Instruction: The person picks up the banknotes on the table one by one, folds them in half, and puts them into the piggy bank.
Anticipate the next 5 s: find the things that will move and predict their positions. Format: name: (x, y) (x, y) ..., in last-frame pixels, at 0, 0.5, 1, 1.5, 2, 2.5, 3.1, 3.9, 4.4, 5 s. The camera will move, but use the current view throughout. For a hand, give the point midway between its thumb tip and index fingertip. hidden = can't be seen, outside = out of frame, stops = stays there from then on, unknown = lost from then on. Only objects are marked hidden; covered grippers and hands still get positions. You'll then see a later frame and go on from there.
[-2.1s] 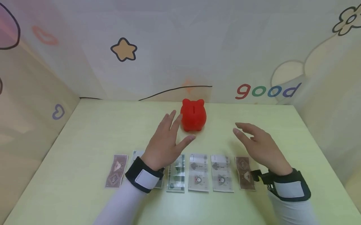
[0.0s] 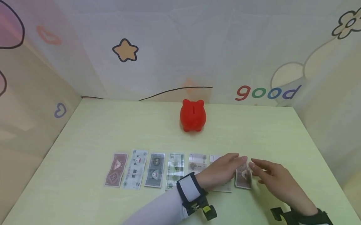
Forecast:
small purple-brown banknote: (243, 173) (239, 161) (227, 149) (220, 135) (208, 130) (198, 126) (197, 129) (196, 129) (197, 130) (198, 127)
left hand: (241, 153) (235, 147) (221, 140) (207, 130) (204, 130) (194, 125) (194, 127) (194, 128) (194, 128) (192, 125)
right hand: (248, 159) (244, 152) (233, 142) (228, 132) (217, 129) (210, 125) (203, 127) (204, 128) (205, 128) (207, 126)

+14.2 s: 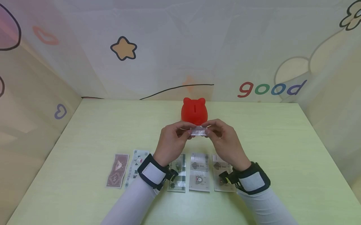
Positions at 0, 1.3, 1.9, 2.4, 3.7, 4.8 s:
left hand: (196, 128) (197, 131) (198, 130) (197, 129) (200, 132) (201, 133)

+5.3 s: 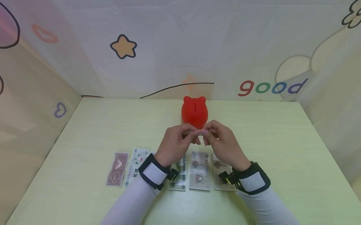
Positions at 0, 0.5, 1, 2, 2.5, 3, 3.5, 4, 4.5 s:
small purple-brown banknote: (201, 132) (200, 131) (201, 130) (203, 107) (199, 106) (196, 102) (195, 106) hidden hidden
right hand: (204, 132) (202, 132) (203, 130) (207, 106) (201, 103) (195, 102) (198, 103) stops

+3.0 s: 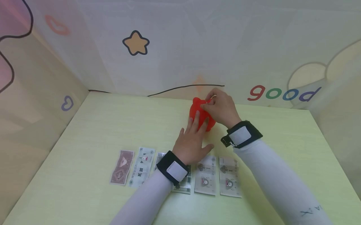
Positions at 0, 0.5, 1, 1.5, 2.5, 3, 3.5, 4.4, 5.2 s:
right hand: (205, 104) (207, 104) (206, 106) (206, 106) (205, 107) (205, 107) (208, 109) (230, 142) (234, 149)

